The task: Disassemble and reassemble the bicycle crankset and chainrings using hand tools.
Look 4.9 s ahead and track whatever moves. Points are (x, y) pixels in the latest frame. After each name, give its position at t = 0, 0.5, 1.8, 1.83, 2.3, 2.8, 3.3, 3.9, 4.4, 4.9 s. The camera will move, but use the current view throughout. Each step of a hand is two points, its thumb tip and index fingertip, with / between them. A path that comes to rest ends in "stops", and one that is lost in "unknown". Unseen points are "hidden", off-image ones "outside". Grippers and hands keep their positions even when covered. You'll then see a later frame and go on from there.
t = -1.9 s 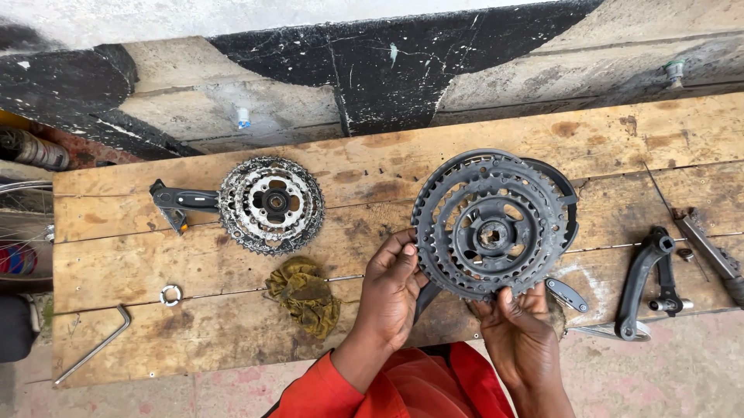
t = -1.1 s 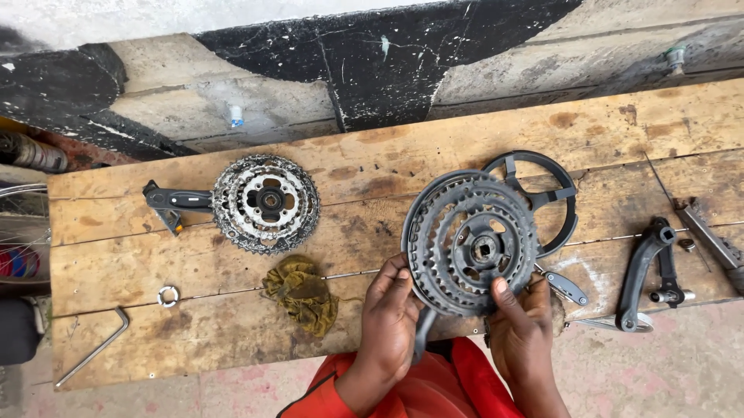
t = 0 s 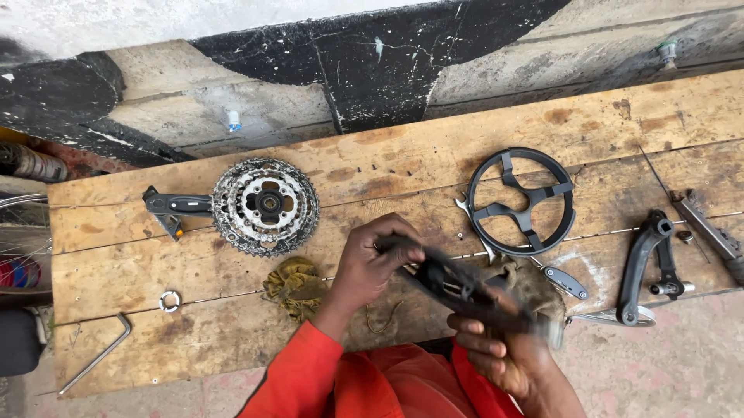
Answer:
black Shimano crankset: (456, 284) (436, 272) (430, 278) stops
left hand: (424, 253)/(419, 248) (393, 247)/(395, 241) (387, 267)/(378, 251) (386, 267)/(378, 252) (372, 267)/(371, 258) (376, 271)/(374, 261) (375, 274)/(373, 263) (378, 276)/(375, 262) stops
right hand: (486, 291)/(445, 288) (499, 272)/(493, 283) (481, 280)/(487, 267) (482, 280)/(487, 267) (481, 277)/(484, 266) (487, 275)/(486, 263) (485, 275)/(483, 263) (486, 272)/(486, 259) (488, 279)/(486, 264) (487, 279)/(486, 264)

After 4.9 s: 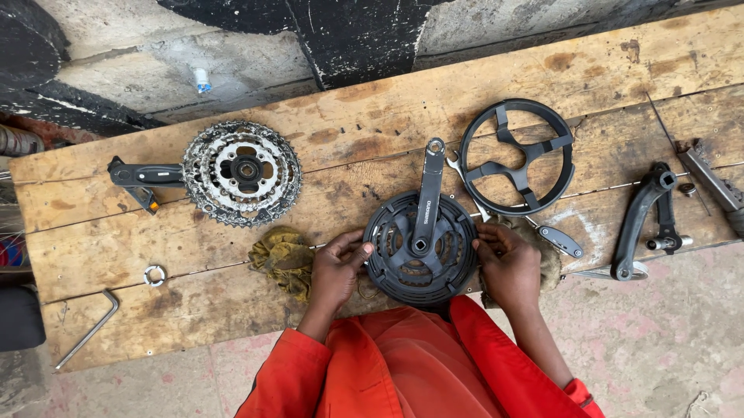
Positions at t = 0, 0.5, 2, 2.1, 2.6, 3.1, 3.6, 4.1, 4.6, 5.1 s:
black Shimano crankset: (420, 246) (421, 245) (434, 232) (430, 234) (429, 244) (433, 239) (435, 235) (435, 234) (438, 236) (448, 246)
grey-brown rag: (538, 258) (538, 258) (538, 258) (538, 258) (538, 258) (538, 258) (538, 258) (538, 258) (538, 258) (520, 273)
left hand: (371, 245)/(365, 231) (370, 244)/(368, 232) (378, 220)/(384, 223) (380, 219)/(380, 226) (379, 230)/(382, 223) (450, 286)/(443, 255) (450, 288)/(446, 264) (450, 287)/(446, 265) (452, 290)/(443, 249) (482, 306)/(458, 243)
right hand: (479, 243)/(478, 227) (477, 242)/(475, 223) (480, 285)/(473, 265) (475, 279)/(468, 267) (480, 279)/(466, 273) (469, 287)/(477, 279) (463, 282)/(461, 281) (464, 281)/(460, 280) (487, 290)/(489, 284) (522, 288)/(529, 293)

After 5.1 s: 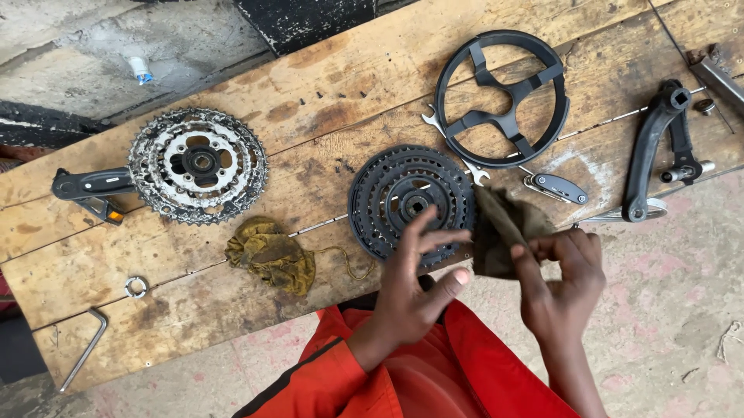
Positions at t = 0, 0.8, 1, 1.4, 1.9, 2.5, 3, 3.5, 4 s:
black Shimano crankset: (414, 206) (414, 206) (418, 225) (415, 225) (414, 226) (410, 224) (406, 220) (400, 218) (381, 213)
grey-brown rag: (511, 232) (513, 244) (494, 247) (494, 256) (491, 248) (529, 253) (604, 210) (596, 120) (596, 120)
left hand: (465, 276)/(435, 208) (394, 239)/(376, 226) (377, 251)/(350, 235) (357, 247)/(361, 229) (371, 247)/(367, 228) (366, 238)/(366, 224) (369, 238)/(360, 215) (350, 229)/(356, 216) (349, 223)/(353, 211)
right hand: (519, 248)/(527, 252) (572, 198)/(559, 218) (505, 205)/(503, 199) (474, 206)/(480, 188) (473, 216)/(478, 198) (568, 205)/(563, 201) (666, 161)/(641, 158) (408, 229)/(424, 188) (369, 267)/(368, 196)

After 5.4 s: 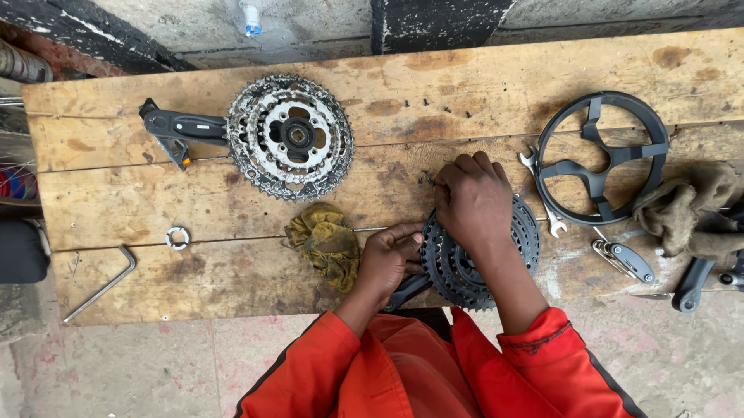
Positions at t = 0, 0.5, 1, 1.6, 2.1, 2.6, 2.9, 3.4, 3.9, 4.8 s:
folding multi-tool: (627, 261) (627, 261) (627, 261) (627, 261) (627, 261) (627, 261) (627, 261) (628, 262) (639, 289) (480, 258)
left hand: (417, 237)/(423, 227) (416, 237)/(422, 227) (416, 236)/(423, 227) (419, 235)/(423, 229) (421, 234)/(424, 226) (426, 249)/(426, 231) (426, 251)/(426, 232) (431, 251)/(426, 230) stops
right hand: (439, 187)/(442, 185) (444, 188)/(447, 187) (458, 241)/(458, 242) (427, 239)/(439, 243) (433, 242)/(441, 240) (430, 242)/(436, 242) (464, 249)/(464, 248) (618, 273)/(648, 253) (621, 292)/(640, 289) (476, 255)/(465, 242)

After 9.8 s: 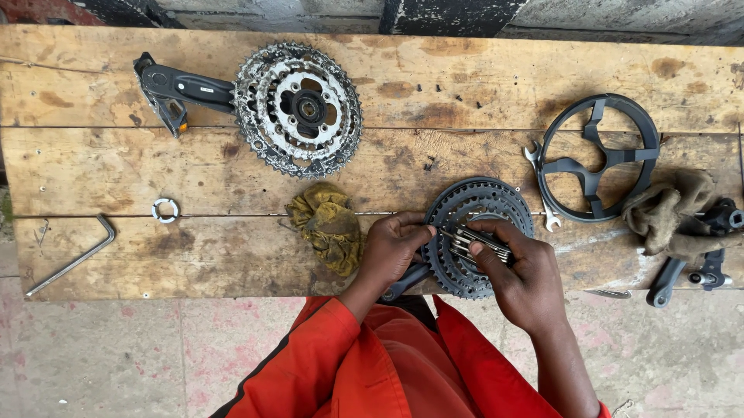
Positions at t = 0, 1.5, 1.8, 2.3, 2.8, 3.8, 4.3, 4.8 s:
folding multi-tool: (480, 245) (469, 235) (461, 246) (462, 244) (461, 249) (457, 252) (488, 264) (516, 337)
left hand: (428, 229)/(428, 216) (421, 233)/(423, 217) (430, 235)/(431, 220) (427, 239)/(433, 220) (427, 242)/(434, 228) (425, 243)/(431, 230) (424, 244)/(430, 229) (433, 235)/(423, 237)
right hand: (479, 242)/(470, 229) (436, 227)/(464, 226) (442, 254)/(457, 231) (467, 258)/(456, 261) (456, 272)/(455, 262) (469, 239)/(468, 247) (462, 275)/(487, 251) (509, 301)/(494, 295)

